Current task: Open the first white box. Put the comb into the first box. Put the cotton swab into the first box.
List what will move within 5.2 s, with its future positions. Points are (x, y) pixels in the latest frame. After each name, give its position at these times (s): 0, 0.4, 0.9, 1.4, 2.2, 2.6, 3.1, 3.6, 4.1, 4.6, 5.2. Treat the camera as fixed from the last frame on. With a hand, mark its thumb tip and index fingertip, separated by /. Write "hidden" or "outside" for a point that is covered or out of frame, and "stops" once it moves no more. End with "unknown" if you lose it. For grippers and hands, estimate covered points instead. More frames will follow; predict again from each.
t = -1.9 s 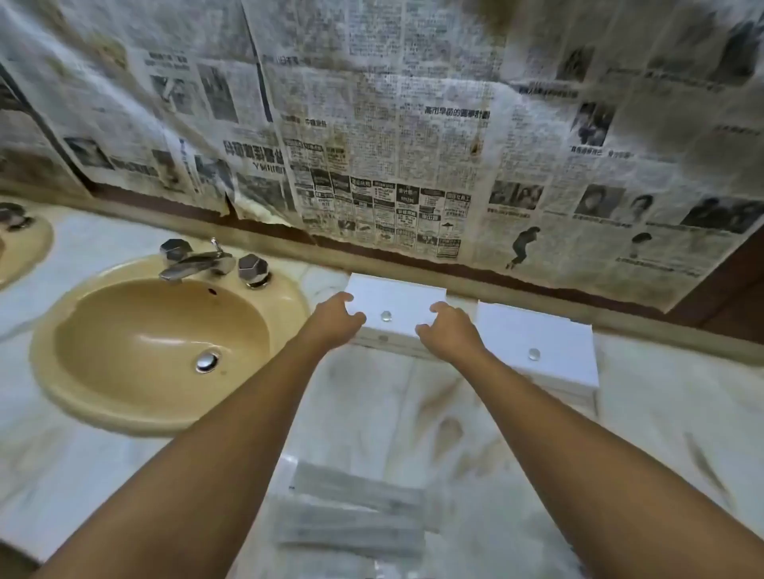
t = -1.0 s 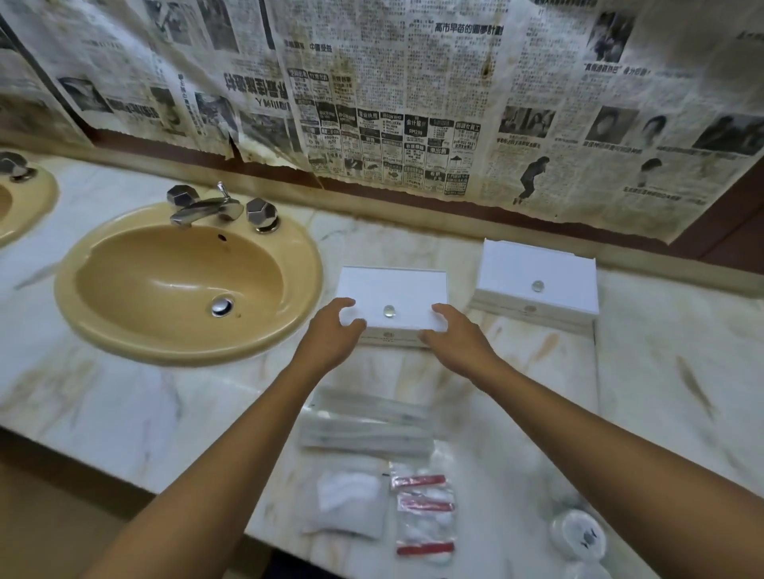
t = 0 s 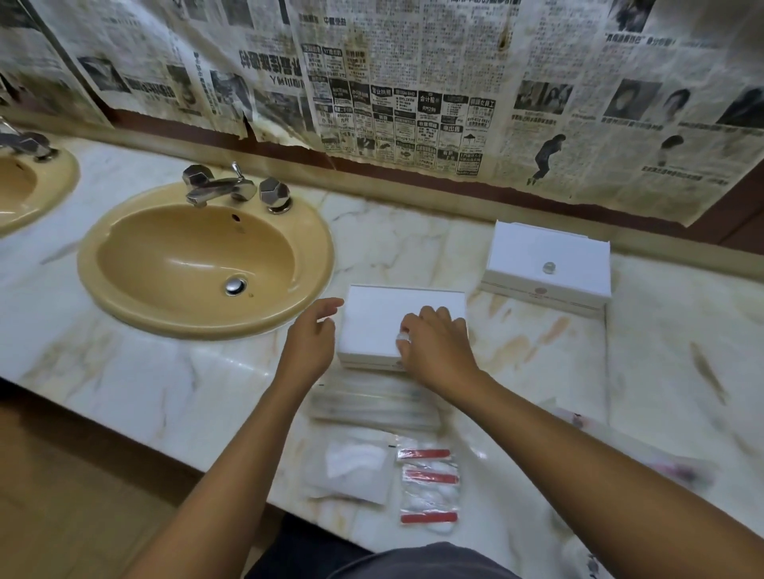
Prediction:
long translucent sachet: (376, 409) (376, 409) (376, 409) (362, 406) (389, 303) (384, 303) (387, 314) (383, 313) (405, 314) (405, 314) hidden
long translucent sachet with logo: hidden hidden hidden hidden (375, 410) (375, 410) (375, 410) (375, 410) (365, 408) (366, 393) (387, 322)
left hand: (322, 323)/(343, 301) (341, 304)/(345, 291) (352, 271)/(357, 276) (351, 268)/(354, 276) (348, 273)/(357, 279) (342, 287)/(356, 282) (344, 286)/(353, 281) (347, 291)/(355, 282) (345, 298)/(346, 278) (344, 307)/(349, 281) (347, 305)/(349, 281)
right hand: (403, 333)/(404, 330) (408, 275)/(412, 289) (380, 304)/(380, 293) (370, 408)/(374, 399) (413, 300)/(415, 315) (418, 294)/(410, 299) (407, 314)/(408, 321) (384, 310)/(394, 322) (375, 411)/(373, 396) (401, 400)/(394, 411) (412, 303)/(399, 312)

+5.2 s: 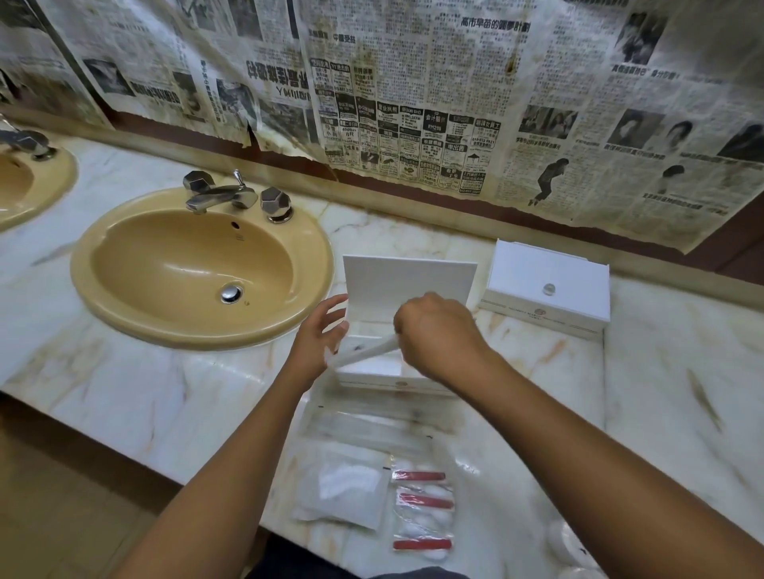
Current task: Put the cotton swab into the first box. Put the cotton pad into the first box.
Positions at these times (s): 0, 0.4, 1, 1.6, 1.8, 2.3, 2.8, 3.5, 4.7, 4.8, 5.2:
long translucent sachet with logo: (388, 343) (397, 319) (396, 330) (399, 331) (407, 332) (407, 332) (407, 332) hidden hidden hidden hidden
long translucent sachet: (370, 435) (370, 435) (370, 435) (370, 435) (370, 435) (359, 430) (361, 414) (394, 323) (394, 331) (403, 330) (403, 330)
long translucent comb sachet: (387, 406) (387, 406) (387, 406) (387, 406) (387, 406) (387, 406) (387, 406) (387, 406) (387, 406) (387, 406) (370, 402)
right hand: (413, 323)/(400, 332) (433, 317)/(422, 325) (407, 330)/(417, 334) (360, 337)/(371, 332) (360, 347)/(354, 333) (378, 432)/(367, 419) (387, 401)/(381, 408) (431, 317)/(420, 325) (357, 331)/(367, 327) (363, 332)/(364, 317) (377, 402)/(372, 396)

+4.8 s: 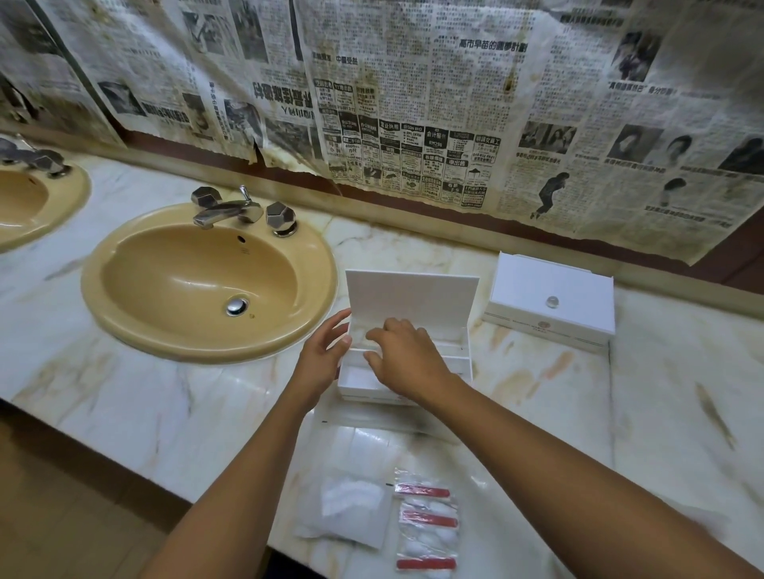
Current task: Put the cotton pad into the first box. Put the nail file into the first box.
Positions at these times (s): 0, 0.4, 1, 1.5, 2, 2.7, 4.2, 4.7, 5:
long translucent comb sachet: (387, 418) (372, 417) (374, 418) (393, 321) (396, 340) (403, 344) stops
clear packet with red nail file: (429, 519) (429, 519) (429, 519) (429, 519) (429, 519) (429, 519) hidden (427, 481) (430, 472)
clear packet with red nail file: (426, 563) (426, 563) (426, 563) (426, 563) (426, 563) (426, 563) (425, 564) (428, 506) (429, 478)
right hand: (365, 346)/(367, 331) (380, 417)/(374, 411) (418, 473)/(402, 457) (408, 315)/(411, 323) (423, 338)/(417, 346) (361, 341)/(371, 348) (390, 543)/(361, 434) (409, 492)/(388, 409) (407, 478)/(392, 403)

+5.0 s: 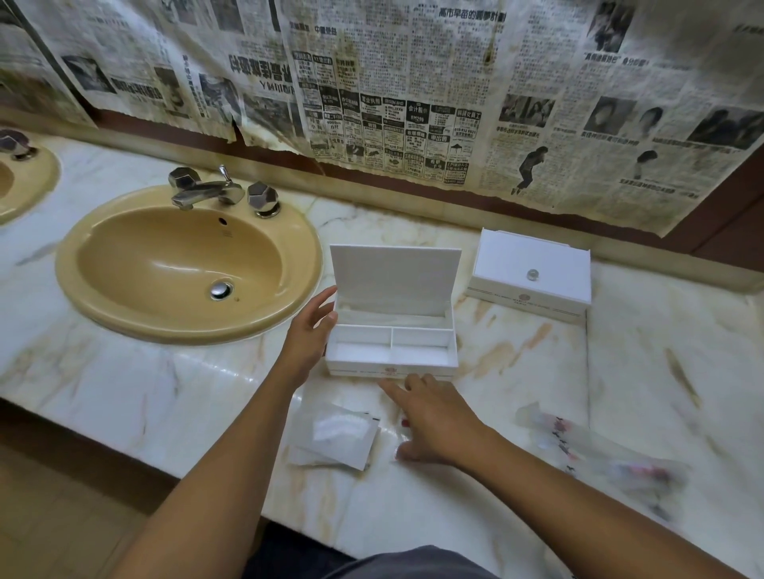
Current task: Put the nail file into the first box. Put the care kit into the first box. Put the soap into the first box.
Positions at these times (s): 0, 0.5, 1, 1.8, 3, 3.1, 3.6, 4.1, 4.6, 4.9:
square frosted sachet with logo: (337, 435) (335, 431) (334, 379) (356, 343) (359, 338) (360, 339) (360, 344) (360, 348) (360, 348) hidden
frosted sachet with white contents: hidden hidden (334, 440) (334, 440) (334, 440) (334, 440) (334, 440) (330, 439) (331, 407) (350, 336)
clear packet with red nail file: (416, 436) (421, 418) stops
right hand: (395, 445)/(379, 375) (346, 448)/(344, 422) (356, 357)/(360, 363) (397, 362)/(385, 360) (327, 352)/(346, 351) (324, 351)/(345, 348) (329, 358)/(331, 346) (336, 458)/(330, 415) (339, 411)/(337, 384) (359, 338)/(356, 316)

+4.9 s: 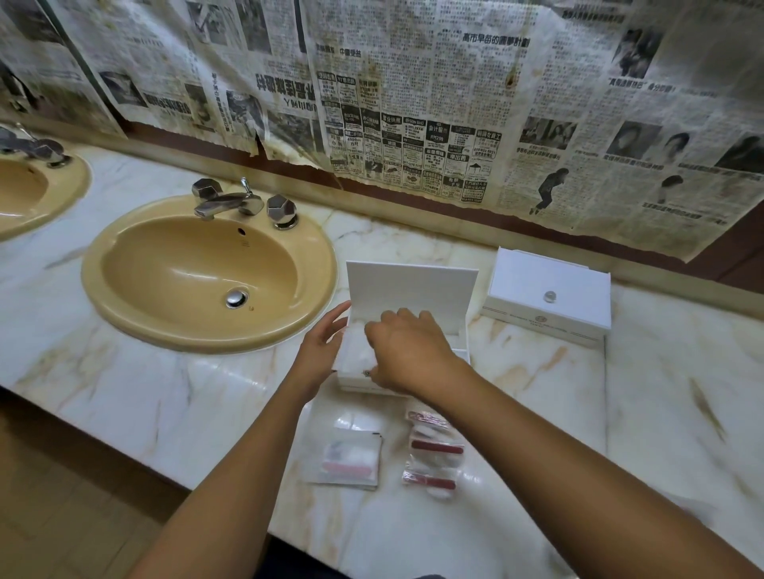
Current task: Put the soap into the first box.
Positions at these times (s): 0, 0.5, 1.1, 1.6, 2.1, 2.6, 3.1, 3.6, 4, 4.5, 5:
frosted sachet with pink strip: (344, 458) (344, 458) (344, 458) (344, 458) (339, 458) (341, 431) (361, 353) (361, 360) (364, 361) (370, 362) (370, 363)
right hand: (373, 356)/(370, 333) (368, 363)/(381, 360) (343, 388)/(370, 367) (341, 404)/(343, 384) (348, 479)/(338, 435) (360, 424)/(349, 405) (373, 328)/(375, 332) (390, 361)/(386, 371) (375, 366)/(372, 363) (339, 380)/(353, 367) (344, 377)/(357, 369)

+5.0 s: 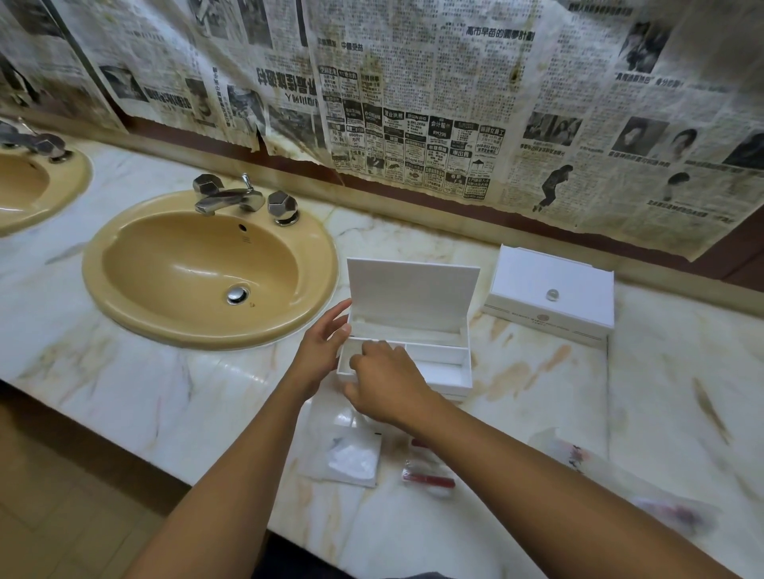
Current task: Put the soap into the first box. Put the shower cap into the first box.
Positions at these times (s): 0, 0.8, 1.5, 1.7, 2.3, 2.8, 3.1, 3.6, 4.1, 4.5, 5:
frosted sachet with white pad: (346, 456) (339, 454) (353, 367) (360, 353) (362, 358) (370, 358) (371, 357) (374, 361) (374, 361) (374, 361) hidden
small clear sachet with crest: hidden hidden (353, 454) (353, 454) (353, 454) (353, 454) (353, 454) (353, 454) (351, 450) (360, 407) (369, 360)
right hand: (344, 375)/(357, 367) (344, 459)/(339, 427) (365, 344)/(365, 343) (381, 340)/(376, 343) (371, 358)/(368, 348) (335, 368)/(353, 355) (332, 370)/(355, 356) (346, 391)/(339, 385) (368, 445)/(352, 434) (369, 393)/(360, 388) (379, 353)/(372, 346)

